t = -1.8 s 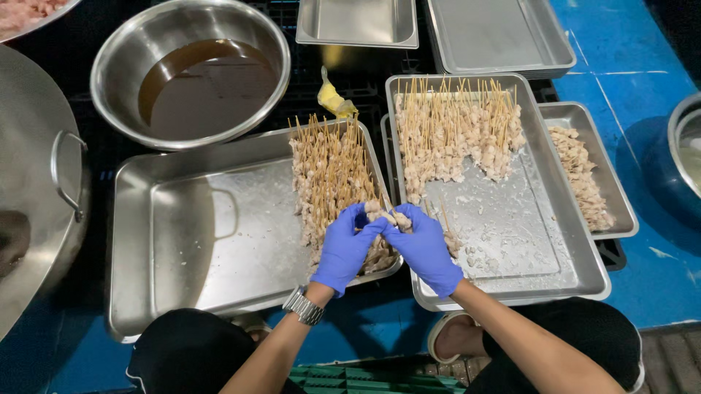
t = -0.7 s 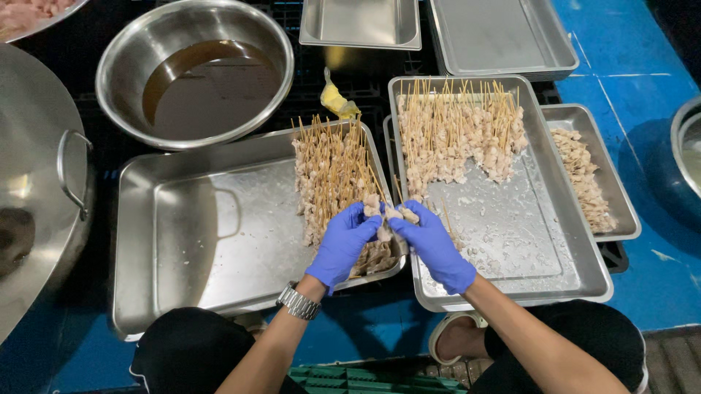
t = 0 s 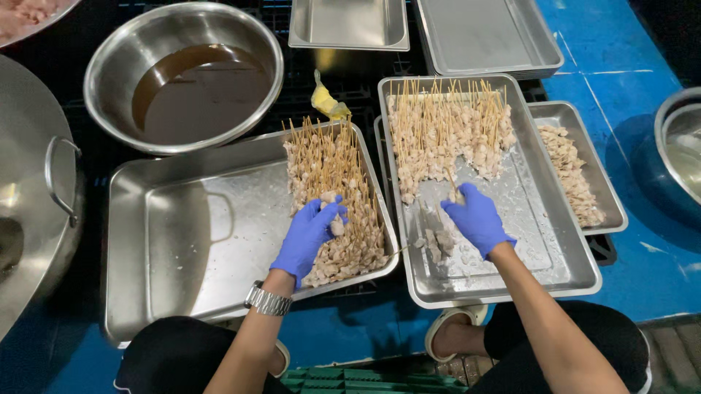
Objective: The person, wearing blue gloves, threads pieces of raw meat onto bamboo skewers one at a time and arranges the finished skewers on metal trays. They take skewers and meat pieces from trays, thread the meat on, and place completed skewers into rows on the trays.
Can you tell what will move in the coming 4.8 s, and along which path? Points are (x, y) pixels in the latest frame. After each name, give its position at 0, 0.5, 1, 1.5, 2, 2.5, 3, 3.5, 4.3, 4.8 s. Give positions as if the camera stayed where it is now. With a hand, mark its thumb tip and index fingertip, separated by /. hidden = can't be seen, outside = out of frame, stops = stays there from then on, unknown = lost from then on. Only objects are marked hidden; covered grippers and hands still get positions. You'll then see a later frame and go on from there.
meat skewer: (333, 213) (291, 210) (302, 245) (334, 268) hidden hidden hidden hidden hidden hidden
small bunch of meat skewers: (456, 197) (446, 223) (466, 208) (449, 199) (433, 209) (419, 213) (346, 220) (318, 197) (321, 152) (319, 155)
left hand: (334, 203)/(341, 200) (301, 218)/(296, 213) (307, 246)/(300, 240) (337, 281)/(337, 268) (342, 279)/(339, 270) (341, 274)/(334, 278) (340, 213)/(360, 205) (324, 195)/(331, 191) (330, 147)/(312, 138) (317, 176)/(309, 172)
right hand: (443, 201)/(460, 188) (435, 237)/(454, 233) (460, 193)/(450, 197) (446, 187)/(436, 182) (422, 204)/(414, 198) (407, 214)/(402, 212) (351, 204)/(347, 206) (390, 204)/(371, 195) (456, 205)/(431, 210) (450, 202)/(426, 205)

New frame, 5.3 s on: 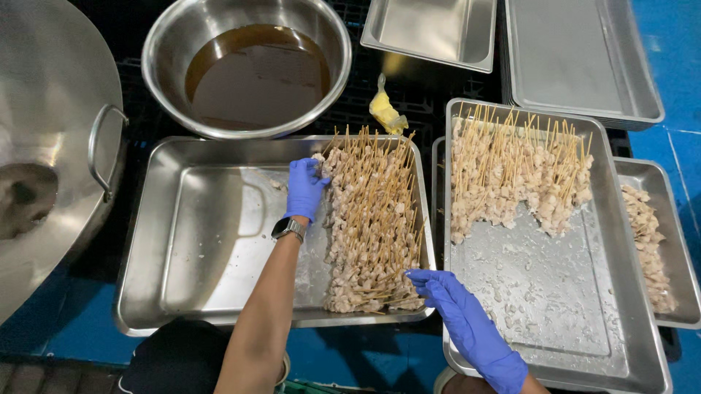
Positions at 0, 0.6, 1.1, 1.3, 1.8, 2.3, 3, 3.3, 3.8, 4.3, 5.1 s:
single meat skewer: (280, 185) (280, 185) (280, 185) (285, 186) (295, 189) (331, 184) hidden hidden hidden hidden hidden
large bunch of meat skewers: hidden hidden hidden hidden (476, 208) (476, 208) (476, 208) (476, 208) (476, 208) (467, 203) (469, 188)
left hand: (330, 178)/(316, 160) (334, 178)/(324, 154) (334, 175)/(324, 159) (298, 161)/(289, 164) (303, 189)/(296, 185) (330, 185)/(327, 174) (329, 183)/(324, 175) (324, 150)/(313, 145) (317, 198)/(307, 177) (323, 172)/(313, 156) (329, 171)/(321, 154)
right hand: (436, 288)/(413, 277) (429, 287)/(410, 274) (429, 287)/(410, 275) (427, 289)/(410, 274) (431, 293)/(413, 277) (430, 291)/(412, 275) (458, 268)/(440, 251) (513, 218)/(517, 215) (460, 211)/(473, 218) (471, 183)/(472, 193) (474, 168)/(465, 184)

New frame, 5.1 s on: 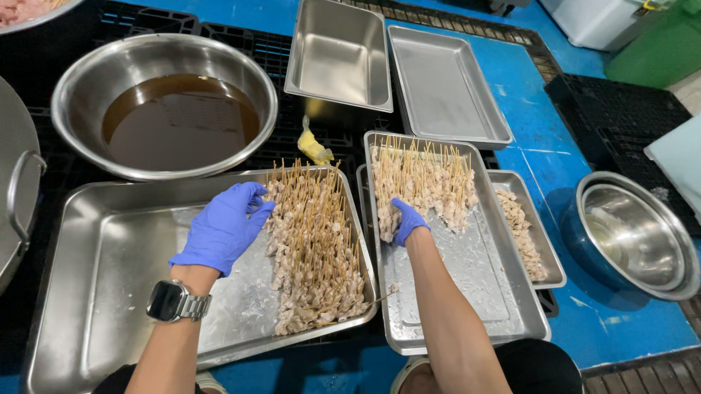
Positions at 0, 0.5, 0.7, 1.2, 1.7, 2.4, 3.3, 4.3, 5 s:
large bunch of meat skewers: (390, 208) (394, 200) (398, 199) (437, 270) (446, 272) (460, 262) (464, 256) (481, 254) (466, 260)
left hand: (271, 206)/(262, 193) (276, 203)/(267, 191) (278, 204)/(268, 192) (309, 229)/(302, 220) (421, 299)/(406, 274) (432, 276)/(428, 271) (437, 272)/(431, 257) (452, 256)/(444, 248) (452, 259)/(442, 255)
right hand: (392, 194)/(387, 208) (401, 191)/(394, 193) (406, 191)/(399, 194) (438, 268)/(435, 273) (440, 268)/(433, 265) (449, 263)/(438, 255) (477, 249)/(469, 248) (472, 253)/(469, 245) (462, 255)/(461, 248)

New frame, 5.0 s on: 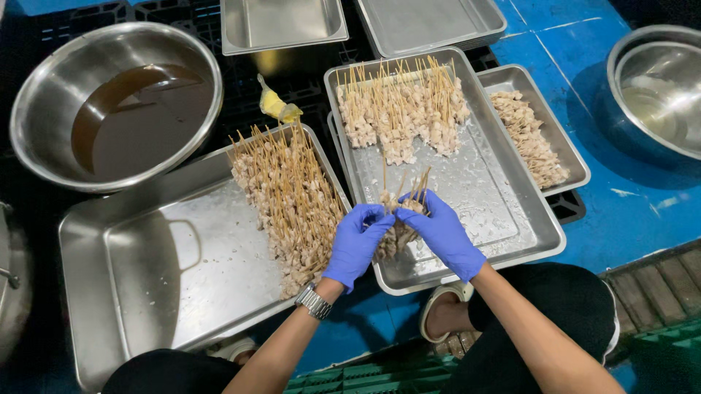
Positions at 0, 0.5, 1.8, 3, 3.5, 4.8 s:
large bunch of meat skewers: (399, 221) (429, 213) (424, 219) stops
few meat skewers: hidden (392, 232) (380, 220) (246, 196) (251, 208) hidden
left hand: (390, 219)/(384, 215) (383, 213)/(382, 209) (368, 202)/(373, 196) (252, 198)/(238, 184) (251, 208)/(242, 201) (416, 241)/(408, 230)
right hand: (402, 212)/(405, 203) (438, 194)/(435, 193) (393, 207)/(388, 202) (375, 214)/(374, 194) (395, 193)/(397, 177) (430, 213)/(434, 212)

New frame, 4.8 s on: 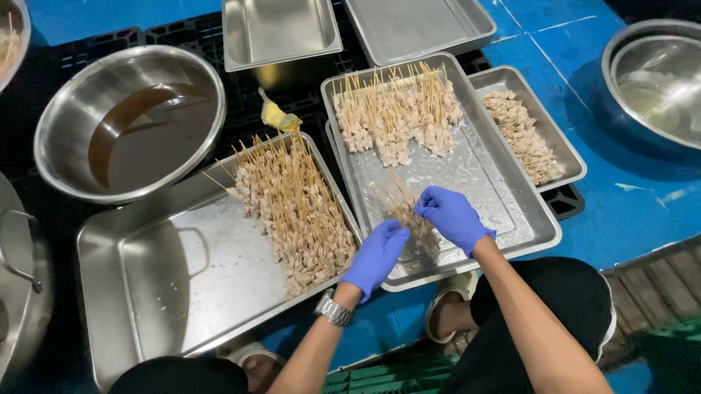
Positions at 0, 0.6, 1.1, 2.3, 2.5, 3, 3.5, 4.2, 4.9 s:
handful of meat skewers: hidden (391, 187) (379, 185) (418, 177) (421, 175) (424, 172) (420, 176) (402, 167) (439, 169)
left hand: (405, 233)/(399, 225) (405, 187)/(393, 179) (398, 181)/(387, 182) (423, 187)/(417, 171) (423, 182)/(420, 173) (418, 181)/(416, 174) (426, 181)/(424, 173) (413, 169)/(413, 163) (422, 170)/(427, 163)
right hand: (418, 209)/(422, 208) (435, 196)/(437, 197) (429, 199)/(431, 199) (435, 188)/(432, 175) (435, 184)/(435, 171) (435, 179)/(438, 169) (432, 187)/(431, 177) (443, 171)/(444, 162) (453, 172)/(443, 163)

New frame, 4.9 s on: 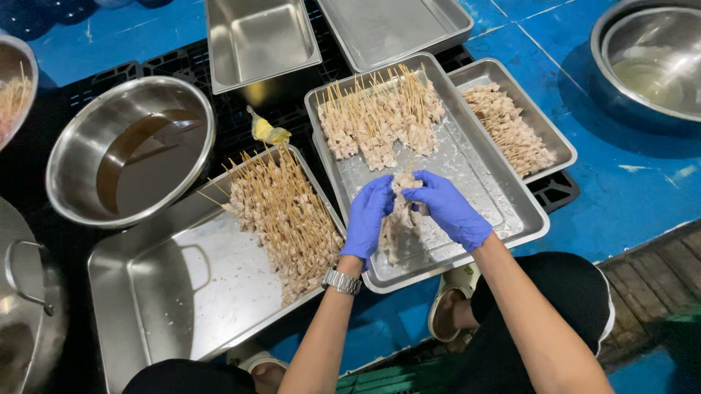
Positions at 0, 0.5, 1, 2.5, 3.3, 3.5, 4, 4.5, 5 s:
handful of meat skewers: (399, 188) (398, 188) (375, 190) (369, 215) (338, 233) (284, 222) (243, 219) (247, 225) (240, 226)
left hand: (384, 191)/(391, 182) (394, 196)/(394, 189) (372, 182)/(380, 177) (350, 204)/(374, 199) (327, 215)/(339, 210) (274, 211)/(281, 207) (251, 218)/(239, 216) (250, 238)/(231, 218) (215, 221)/(213, 226)
right hand: (408, 192)/(403, 183) (400, 197)/(399, 185) (403, 182)/(404, 176) (410, 212)/(427, 206) (333, 236)/(331, 201) (345, 214)/(345, 186) (354, 207)/(358, 185) (341, 208)/(345, 188) (342, 214)/(345, 195)

